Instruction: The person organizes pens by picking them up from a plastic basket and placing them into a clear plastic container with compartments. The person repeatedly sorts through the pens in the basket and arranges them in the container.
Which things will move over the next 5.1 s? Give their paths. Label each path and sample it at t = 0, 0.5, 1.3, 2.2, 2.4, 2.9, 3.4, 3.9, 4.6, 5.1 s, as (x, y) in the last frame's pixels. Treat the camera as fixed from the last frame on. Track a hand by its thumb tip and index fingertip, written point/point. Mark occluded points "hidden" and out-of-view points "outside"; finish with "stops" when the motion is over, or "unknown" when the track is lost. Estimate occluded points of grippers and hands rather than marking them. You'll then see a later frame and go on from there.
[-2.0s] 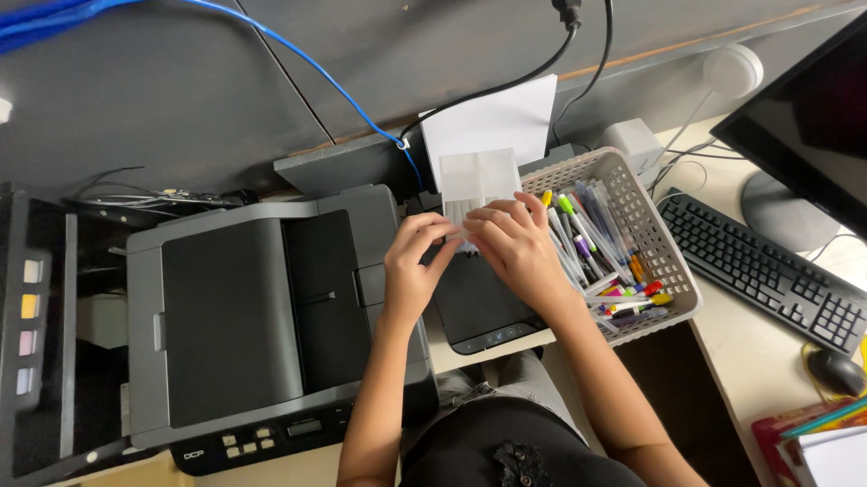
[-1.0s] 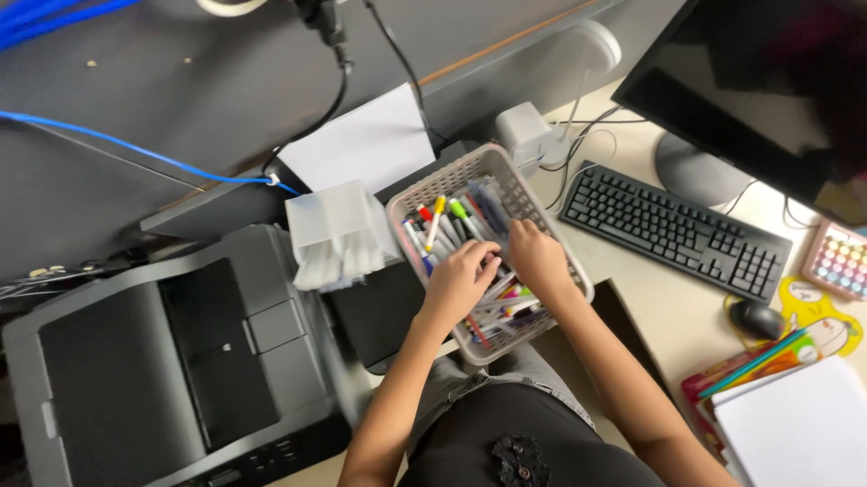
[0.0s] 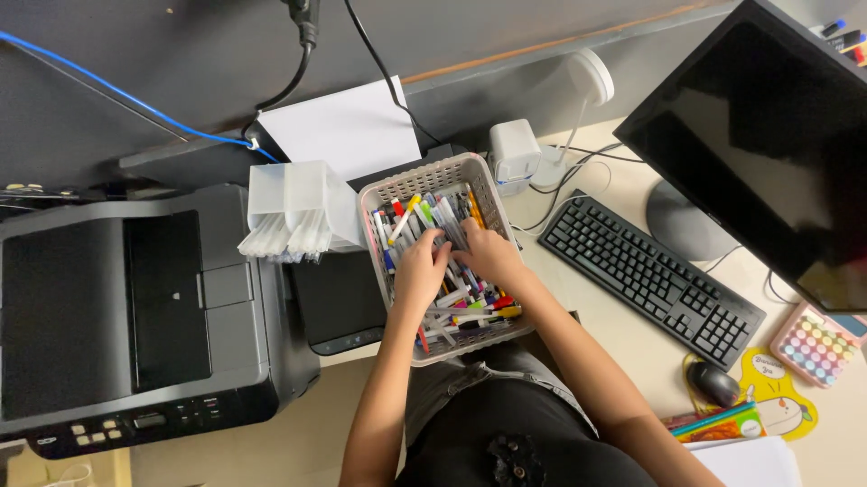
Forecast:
translucent white pen: hidden (398, 247) (277, 282) (283, 227) (282, 227) hidden hidden hidden hidden hidden
translucent white pen: hidden (417, 252) (355, 245) (312, 248) (297, 232) (292, 255) (300, 245) hidden hidden hidden
left hand: (449, 246)/(441, 235) (417, 253)/(410, 238) (298, 276)/(280, 256) (302, 264)/(301, 246) (305, 269)/(297, 246) (297, 265)/(281, 247) (292, 260)/(285, 236) (296, 260)/(280, 242) (451, 268)/(451, 263) (458, 244)/(454, 241)
right hand: (455, 254)/(469, 231) (423, 270)/(424, 261) (349, 246)/(334, 229) (309, 250)/(302, 232) (309, 257)/(300, 234) (303, 276)/(288, 239) (306, 260)/(300, 239) (307, 258)/(299, 237) (483, 249)/(481, 231) (476, 227)/(484, 209)

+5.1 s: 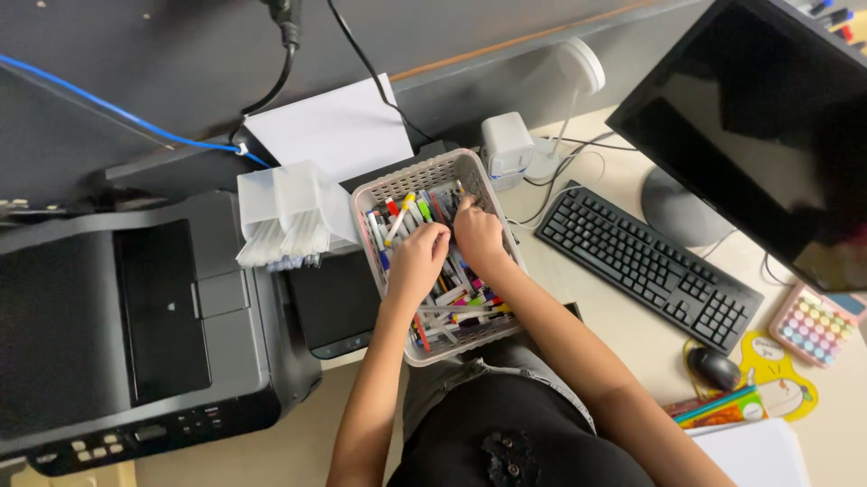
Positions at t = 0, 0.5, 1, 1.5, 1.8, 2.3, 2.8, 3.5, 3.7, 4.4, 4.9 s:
blue ballpoint pen: hidden hidden hidden hidden (457, 221) (303, 311) (225, 296) (244, 264) (250, 259) hidden hidden
blue ballpoint pen: hidden hidden hidden hidden (475, 226) (318, 305) (226, 312) (257, 260) (265, 255) hidden hidden
left hand: (447, 236)/(444, 233) (445, 215)/(450, 203) (456, 225)/(454, 201) (473, 230)/(463, 210) (470, 228)/(464, 208) (316, 350)/(302, 342) (241, 332)/(228, 325) (254, 277)/(239, 261) (256, 265)/(243, 254) (351, 288)/(347, 279) (428, 247)/(425, 239)
right hand: (467, 218)/(475, 199) (458, 221)/(456, 202) (477, 232)/(472, 220) (482, 225)/(485, 215) (475, 237)/(481, 216) (349, 348)/(348, 338) (245, 357)/(232, 357) (268, 272)/(260, 264) (278, 270)/(264, 261) (385, 262)/(378, 249) (448, 222)/(449, 193)

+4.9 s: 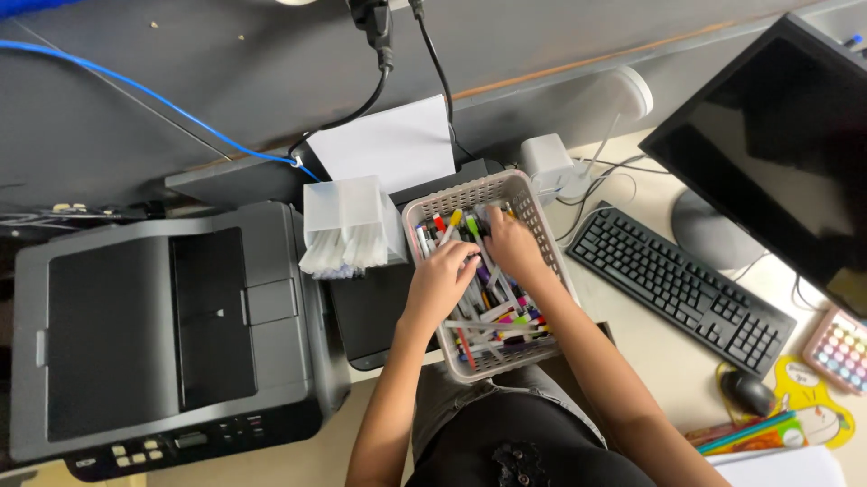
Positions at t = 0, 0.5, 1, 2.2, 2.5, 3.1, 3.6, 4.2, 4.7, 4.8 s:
blue ballpoint pen: hidden (457, 247) (396, 314) (334, 273) hidden hidden hidden hidden hidden hidden
blue ballpoint pen: hidden (471, 252) (459, 279) (353, 275) hidden hidden hidden hidden hidden hidden
red ballpoint pen: hidden hidden (491, 235) (491, 235) (491, 235) (491, 235) (491, 235) (501, 214) (512, 210) (521, 209)
left hand: (479, 260)/(476, 251) (465, 249)/(456, 225) (389, 322)/(381, 304) (338, 289)/(326, 276) (340, 279)/(331, 268) (392, 296)/(385, 293) (493, 268)/(491, 255) (489, 273)/(476, 249) (501, 270)/(493, 243) (484, 262)/(483, 247)
right hand: (487, 237)/(490, 209) (480, 269)/(475, 246) (453, 287)/(450, 262) (363, 283)/(357, 271) (366, 281)/(351, 267) (403, 297)/(389, 283) (495, 243)/(502, 237) (502, 234)/(507, 226) (508, 230)/(516, 216) (512, 228)/(518, 214)

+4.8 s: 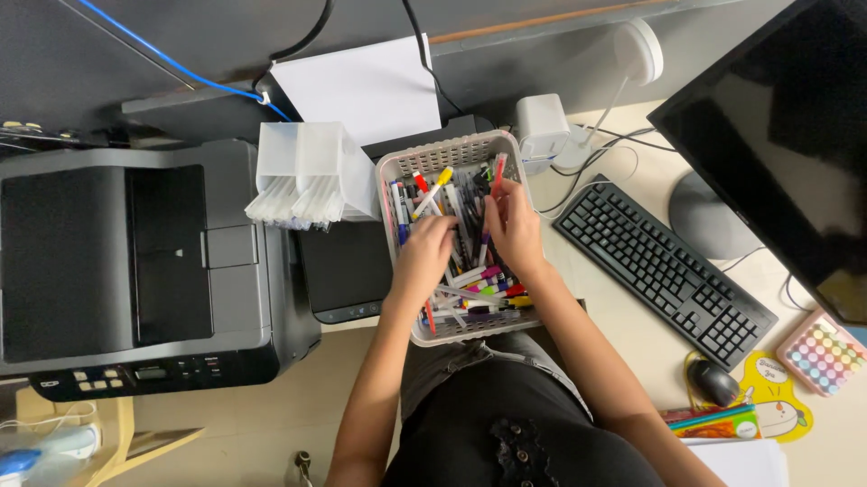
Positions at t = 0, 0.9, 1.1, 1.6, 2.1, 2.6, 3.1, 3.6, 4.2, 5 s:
red ballpoint pen: (497, 181) (509, 184) (512, 185) (512, 181) (508, 182) (507, 185) (515, 204) (454, 238) (344, 232) (319, 223)
red ballpoint pen: hidden hidden hidden hidden hidden hidden (458, 214) (415, 247) (304, 248) (302, 228)
left hand: (454, 235)/(455, 218) (478, 232)/(473, 231) (483, 230)/(479, 222) (478, 221)/(475, 221) (483, 227)/(479, 228) (489, 234)/(476, 232) (468, 225)/(461, 230) (414, 244)/(409, 221) (301, 280)/(287, 270) (308, 251)/(302, 239)
right hand: (487, 200)/(496, 186) (501, 191)/(511, 179) (503, 189)/(514, 178) (500, 188)/(512, 176) (498, 193)/(508, 180) (495, 196)/(505, 183) (510, 204)/(517, 199) (453, 240)/(455, 219) (371, 257)/(363, 254) (328, 237)/(319, 216)

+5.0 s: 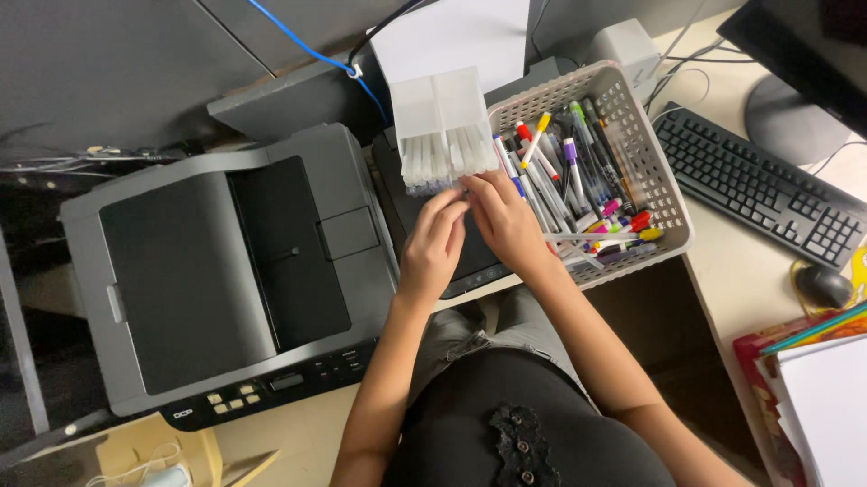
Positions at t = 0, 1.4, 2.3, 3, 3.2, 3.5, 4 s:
red ballpoint pen: (465, 185) (482, 189) (482, 189) (482, 189) (482, 189) (482, 189) hidden
translucent white pen: hidden hidden (567, 171) (603, 197) (614, 210) (542, 209) (474, 186)
translucent white pen: hidden hidden (592, 158) (620, 163) (644, 167) (623, 174) (500, 169)
left hand: (462, 214)/(463, 200) (541, 220)/(546, 213) (570, 195)/(569, 187) (598, 192)/(600, 182) (601, 214)/(610, 195) (536, 244)/(543, 232) (499, 203)/(502, 182)
right hand: (471, 199)/(467, 177) (568, 204)/(568, 197) (593, 176)/(600, 171) (625, 190)/(621, 180) (622, 192)/(657, 139) (622, 179)/(695, 170) (514, 187)/(505, 169)

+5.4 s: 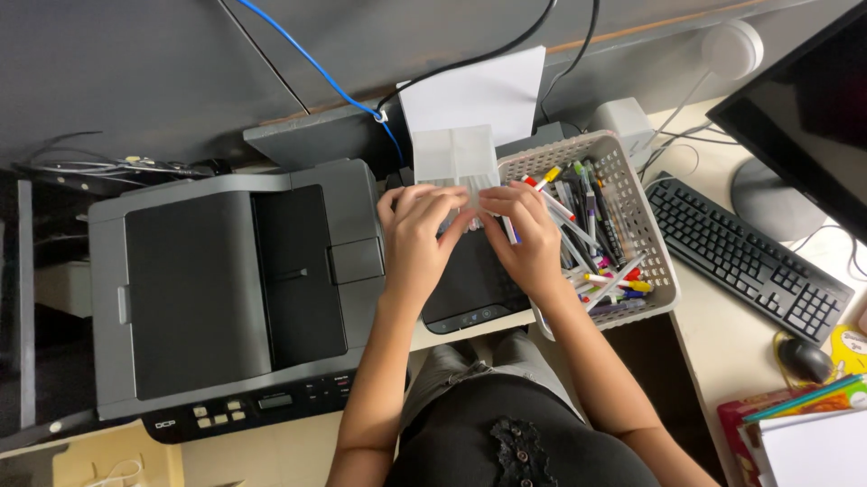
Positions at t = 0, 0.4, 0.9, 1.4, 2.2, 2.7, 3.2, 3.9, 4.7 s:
translucent white pen: hidden hidden hidden hidden (586, 215) (547, 238) (485, 213) (478, 183) (481, 183)
translucent white pen: hidden hidden hidden hidden (601, 204) (615, 210) (506, 203) (499, 188) (501, 186)
left hand: (471, 215)/(461, 204) (475, 218)/(470, 197) (567, 249)/(571, 238) (575, 251)/(569, 237) (598, 232)/(590, 220) (540, 249)/(533, 238) (502, 242)/(507, 221) (514, 228)/(503, 215) (510, 213)/(507, 200)
right hand: (483, 212)/(487, 204) (483, 220)/(486, 195) (582, 219)/(582, 209) (574, 229)/(573, 210) (595, 226)/(601, 219) (610, 215)/(638, 194) (517, 225)/(503, 202) (519, 227)/(521, 211) (515, 206)/(518, 195)

